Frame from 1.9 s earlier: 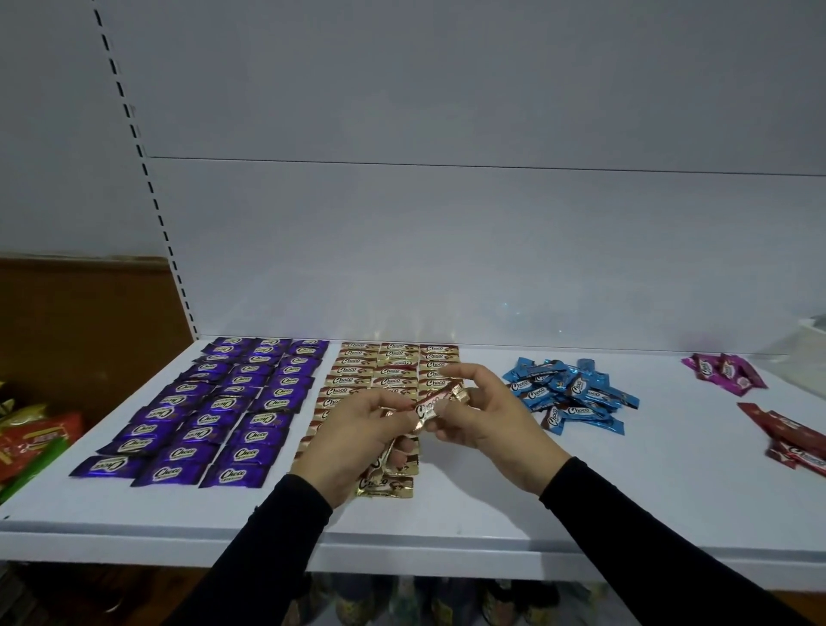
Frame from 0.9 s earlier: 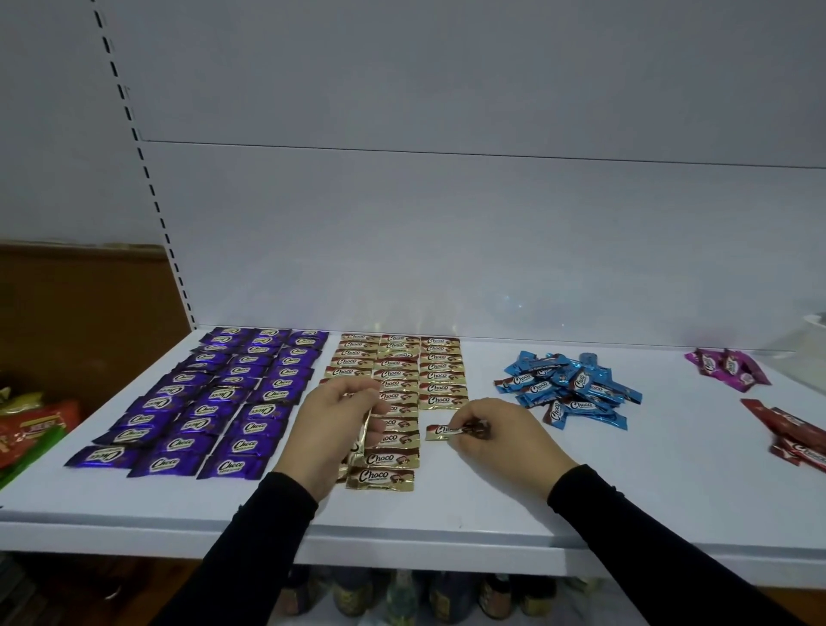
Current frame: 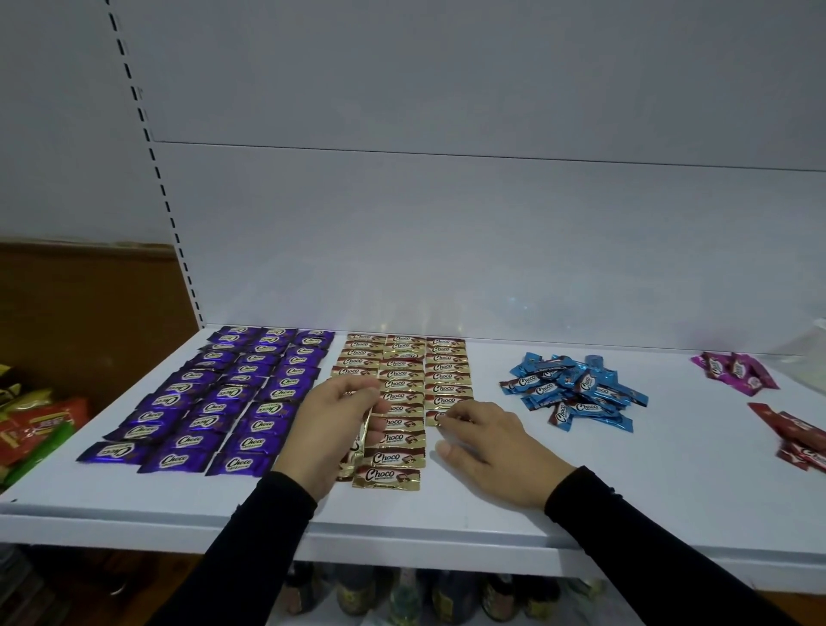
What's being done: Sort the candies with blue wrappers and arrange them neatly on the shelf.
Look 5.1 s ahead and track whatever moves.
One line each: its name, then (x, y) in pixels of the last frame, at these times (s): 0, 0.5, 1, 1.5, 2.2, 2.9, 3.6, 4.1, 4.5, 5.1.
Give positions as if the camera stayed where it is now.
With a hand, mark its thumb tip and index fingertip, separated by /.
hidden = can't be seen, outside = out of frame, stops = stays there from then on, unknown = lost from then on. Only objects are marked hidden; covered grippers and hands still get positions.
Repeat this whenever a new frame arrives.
gold Choco candy: (360, 436) (362, 435) (367, 434) (421, 414) (453, 441) (467, 453) (446, 452) (438, 435) stops
left hand: (371, 391)/(382, 385) (373, 392)/(384, 384) (372, 397)/(385, 386) (416, 392)/(431, 378) (434, 417)/(435, 411) (405, 417)/(405, 398) (391, 458)/(368, 415) (390, 457)/(369, 415) (390, 457)/(370, 414) (388, 452)/(369, 408)
right hand: (439, 441)/(436, 429) (438, 442)/(440, 436) (438, 440)/(433, 423) (425, 431)/(440, 420) (449, 431)/(450, 398) (470, 444)/(473, 442) (459, 487)/(440, 458) (440, 460)/(436, 447) (436, 461)/(433, 444) (447, 450)/(440, 418)

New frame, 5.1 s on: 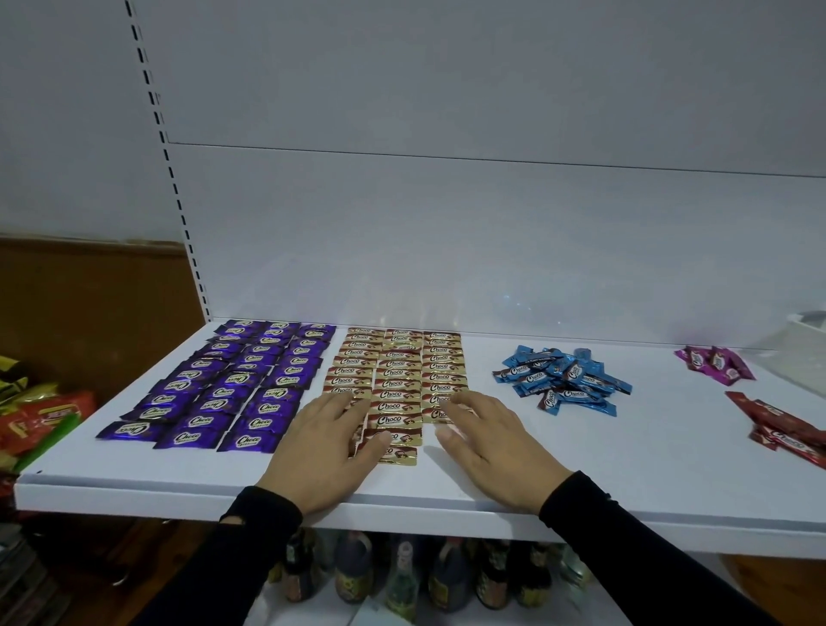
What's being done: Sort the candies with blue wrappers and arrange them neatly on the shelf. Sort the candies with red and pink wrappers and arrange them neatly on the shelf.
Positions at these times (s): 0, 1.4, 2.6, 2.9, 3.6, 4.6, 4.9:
pile of blue candies: (563, 379) (608, 384) (656, 397) (649, 403) (651, 382) stops
blue Choco candy: hidden hidden hidden hidden (651, 370) (513, 359) (510, 351)
blue Choco candy: hidden hidden hidden hidden (596, 354) (468, 295) (463, 294)
blue Choco candy: hidden hidden hidden hidden (579, 342) (449, 294) (444, 294)
blue Choco candy: hidden hidden hidden hidden (575, 394) (468, 342) (465, 341)
blue Choco candy: hidden hidden hidden hidden (559, 354) (438, 317) (432, 317)
left hand: (387, 430)/(370, 392) (613, 389)/(595, 355) (658, 396)/(638, 385) (632, 367)/(632, 381) (572, 341)/(576, 350) (447, 298)/(455, 306) (443, 300)/(449, 307)
right hand: (442, 427)/(436, 401) (630, 390)/(628, 392) (673, 399)/(653, 381) (666, 397)/(650, 373) (644, 373)/(643, 368) (517, 347)/(512, 348) (505, 371)/(518, 382)

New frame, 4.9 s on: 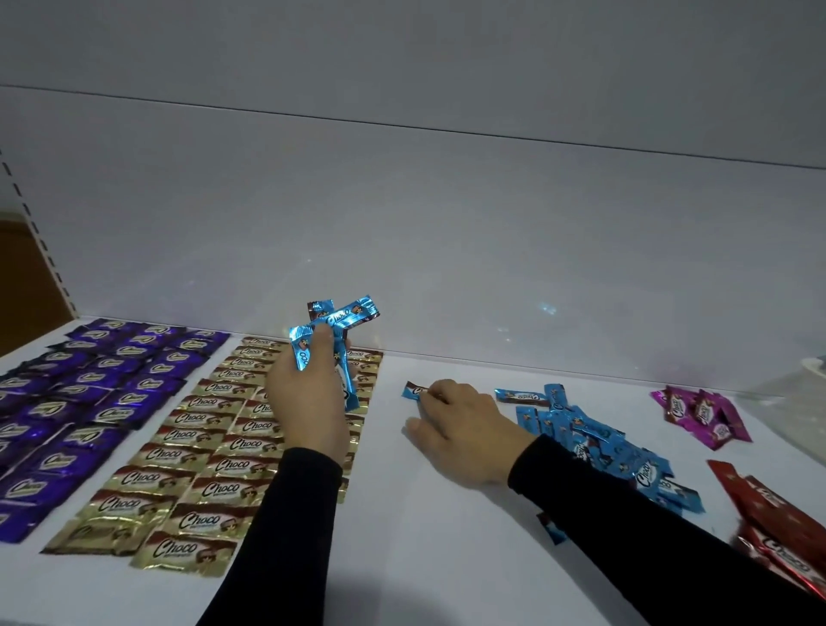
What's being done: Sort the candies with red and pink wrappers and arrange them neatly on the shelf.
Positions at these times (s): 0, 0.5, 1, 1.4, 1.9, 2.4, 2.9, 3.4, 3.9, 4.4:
blue Choco candy: (418, 392) (401, 361) (400, 359) (410, 360) stops
blue Choco candy: (351, 314) (346, 317) (353, 320) (381, 332) (414, 355) (420, 359) (427, 385) (413, 407) (400, 381) (399, 371)
blue Choco candy: (321, 312) (316, 315) (323, 316) (354, 322) (382, 337) (385, 336) (364, 335) (334, 328) (324, 327) (326, 326)
blue Choco candy: (347, 379) (345, 383) (350, 385) (365, 393) (378, 408) (380, 408) (375, 402) (358, 393) stops
blue Choco candy: (301, 345) (297, 348) (303, 349) (330, 351) (356, 358) (360, 357) (343, 357) (316, 356) (306, 356) (309, 354)
left hand: (319, 321)/(329, 331) (313, 324)/(325, 333) (322, 321)/(330, 337) (352, 328)/(364, 344) (380, 337)/(392, 359) (381, 339)/(394, 350) (365, 339)/(374, 353) (336, 332)/(336, 342) (328, 330)/(326, 345) (330, 329)/(329, 342)
right hand: (410, 418)/(431, 430) (392, 384)/(410, 385) (393, 381)/(412, 384) (425, 344)/(417, 352) (434, 345)/(429, 348) (430, 370)/(427, 346) (419, 377)/(419, 367) (422, 389)/(415, 381) (395, 408)/(409, 410) (394, 396)/(408, 395)

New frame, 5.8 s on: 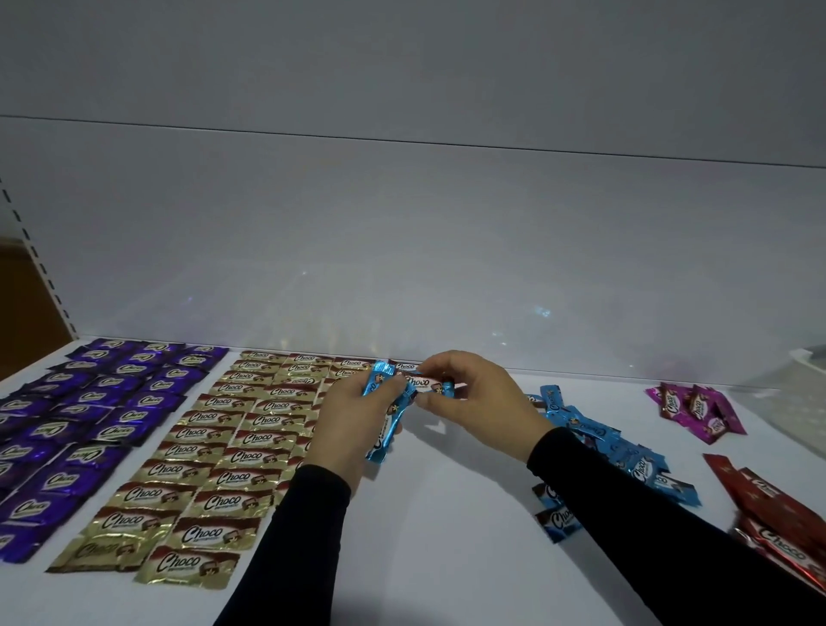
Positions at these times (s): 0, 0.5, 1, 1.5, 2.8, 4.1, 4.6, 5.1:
blue Choco candy: (426, 385) (418, 407) (400, 406) (392, 392) hidden (401, 392) stops
blue Choco candy: (398, 405) (345, 383) (347, 385) (350, 382) (420, 380) (406, 414) (390, 405) (388, 404)
blue Choco candy: (383, 436) (349, 415) (351, 417) (353, 416) (383, 430) (358, 408) (362, 410) (365, 411)
blue Choco candy: (378, 377) (308, 371) (309, 371) (312, 371) (379, 376) (323, 374) (328, 374) (332, 373)
left hand: (399, 370)/(406, 378) (325, 352)/(329, 369) (328, 350)/(332, 366) (331, 350)/(335, 366) (396, 373)/(410, 376) (341, 355)/(346, 368) (350, 359)/(356, 368) (354, 361)/(360, 372)
right hand: (418, 397)/(417, 374) (413, 409)/(409, 403) (401, 425)/(418, 436) (386, 411)/(401, 413) (442, 364)/(435, 372) (407, 410)/(408, 405) (386, 430)/(405, 432) (386, 427)/(394, 418)

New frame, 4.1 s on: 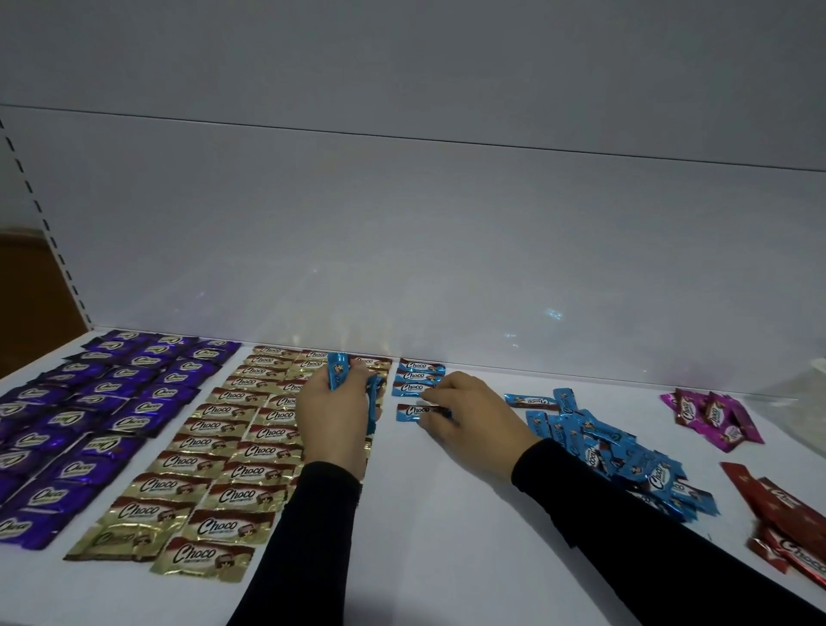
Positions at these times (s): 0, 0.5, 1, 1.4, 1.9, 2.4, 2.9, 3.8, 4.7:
blue Choco candy: (418, 413) (403, 404) (400, 402) (403, 404) (408, 407) stops
blue Choco candy: (373, 405) (376, 408) (379, 409) (413, 426) (429, 436) (430, 442) (437, 446) (407, 431) (397, 420)
blue Choco candy: (338, 370) (343, 370) (347, 370) (392, 378) (379, 403) (368, 420) (321, 415) (331, 412) (315, 414)
blue Choco candy: hidden hidden hidden hidden (393, 460) (377, 482) (337, 457) (343, 456) (330, 455)
left hand: (357, 352)/(362, 366) (365, 356)/(371, 366) (369, 358)/(375, 369) (416, 371)/(424, 378) (402, 404)/(415, 396) (405, 420)/(405, 410) (342, 400)/(357, 409) (351, 398)/(362, 401) (335, 401)/(348, 403)
right hand: (420, 409)/(421, 404) (399, 429)/(418, 431) (399, 425)/(406, 417) (422, 393)/(414, 392) (447, 420)/(438, 404) (449, 435)/(459, 415) (443, 446)/(430, 419) (400, 458)/(417, 459) (392, 445)/(405, 443)

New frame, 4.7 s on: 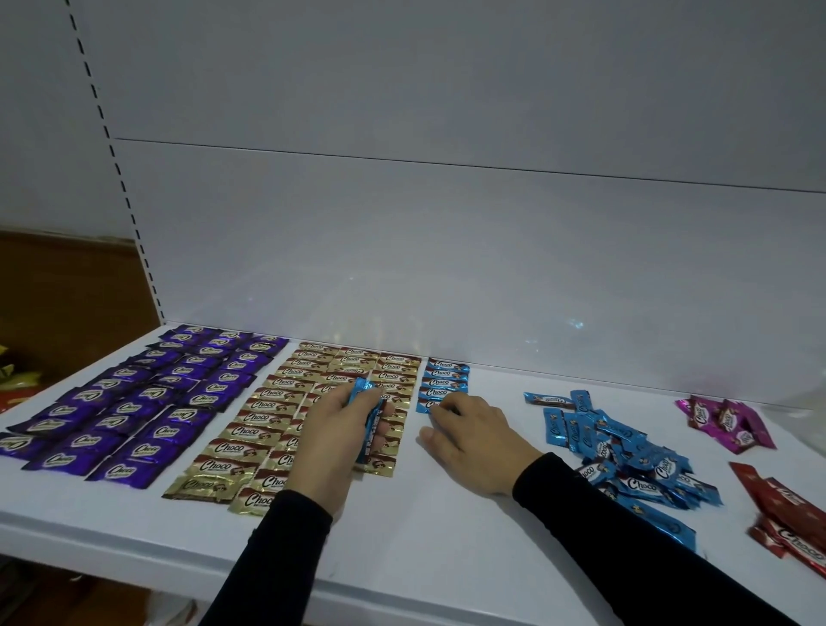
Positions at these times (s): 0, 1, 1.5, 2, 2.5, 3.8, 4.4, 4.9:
blue Choco candy: (360, 394) (438, 418) (444, 422) (444, 431) (444, 438) (427, 421) (436, 421) (436, 421)
blue Choco candy: (372, 428) (398, 457) (392, 454) (392, 456) hidden (376, 448) (441, 446) (449, 427)
left hand: (377, 383)/(387, 386) (420, 398)/(433, 404) (418, 411)/(421, 402) (414, 411)/(415, 399) (381, 402)/(389, 389) (379, 406)/(391, 390) (439, 439)/(434, 392) (433, 428)/(433, 413)
right hand: (422, 427)/(433, 429) (457, 393)/(452, 401) (455, 412)/(456, 400) (441, 442)/(435, 415) (439, 435)/(443, 413) (425, 440)/(431, 438) (451, 412)/(451, 416) (455, 431)/(460, 417)

